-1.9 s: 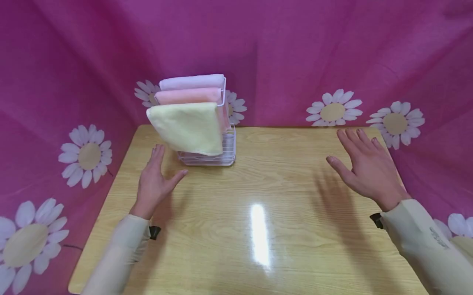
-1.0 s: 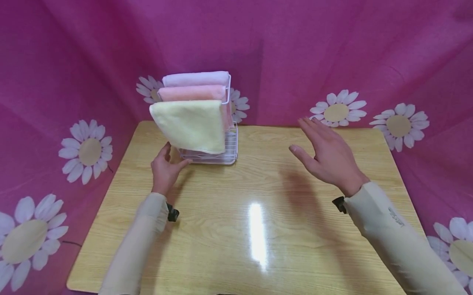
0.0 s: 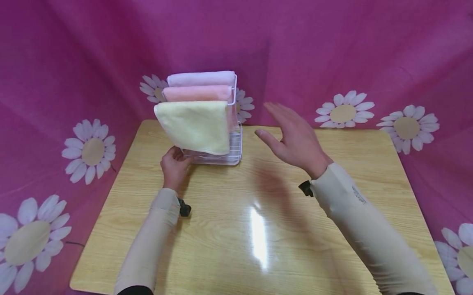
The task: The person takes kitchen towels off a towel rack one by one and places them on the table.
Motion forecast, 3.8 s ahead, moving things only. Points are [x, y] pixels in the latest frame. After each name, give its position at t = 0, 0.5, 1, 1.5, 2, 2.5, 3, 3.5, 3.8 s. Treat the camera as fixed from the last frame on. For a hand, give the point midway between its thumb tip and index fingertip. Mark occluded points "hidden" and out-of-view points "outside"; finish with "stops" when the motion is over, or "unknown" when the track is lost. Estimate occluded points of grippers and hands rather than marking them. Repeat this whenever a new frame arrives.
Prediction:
right hand: [262, 120] [240, 114] [223, 108] [211, 105] [201, 105] [200, 110] [199, 109] [196, 104] [194, 100]

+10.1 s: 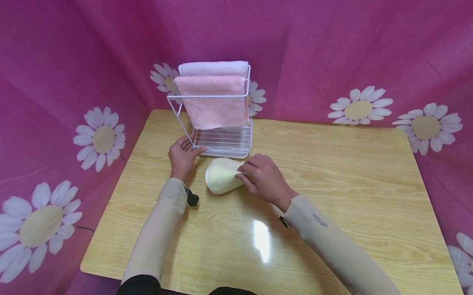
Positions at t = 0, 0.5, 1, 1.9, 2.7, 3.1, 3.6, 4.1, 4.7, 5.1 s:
yellow towel: [231, 175] [236, 180] [240, 187] [241, 193] stops
right hand: [241, 173] [241, 190] [243, 204] [243, 218] [244, 215] [241, 201] [236, 174] [230, 144] [226, 109] [221, 100]

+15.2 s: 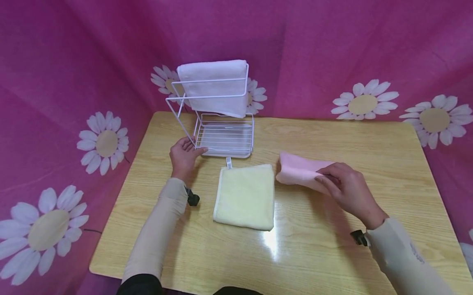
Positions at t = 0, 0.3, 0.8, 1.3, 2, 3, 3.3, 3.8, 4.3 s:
pink towel: [306, 171] [306, 174] [306, 186] [305, 192] [305, 194] stops
right hand: [316, 177] [315, 186] [313, 203] [308, 214] [307, 218] [297, 170] [288, 152] [276, 127] [263, 107]

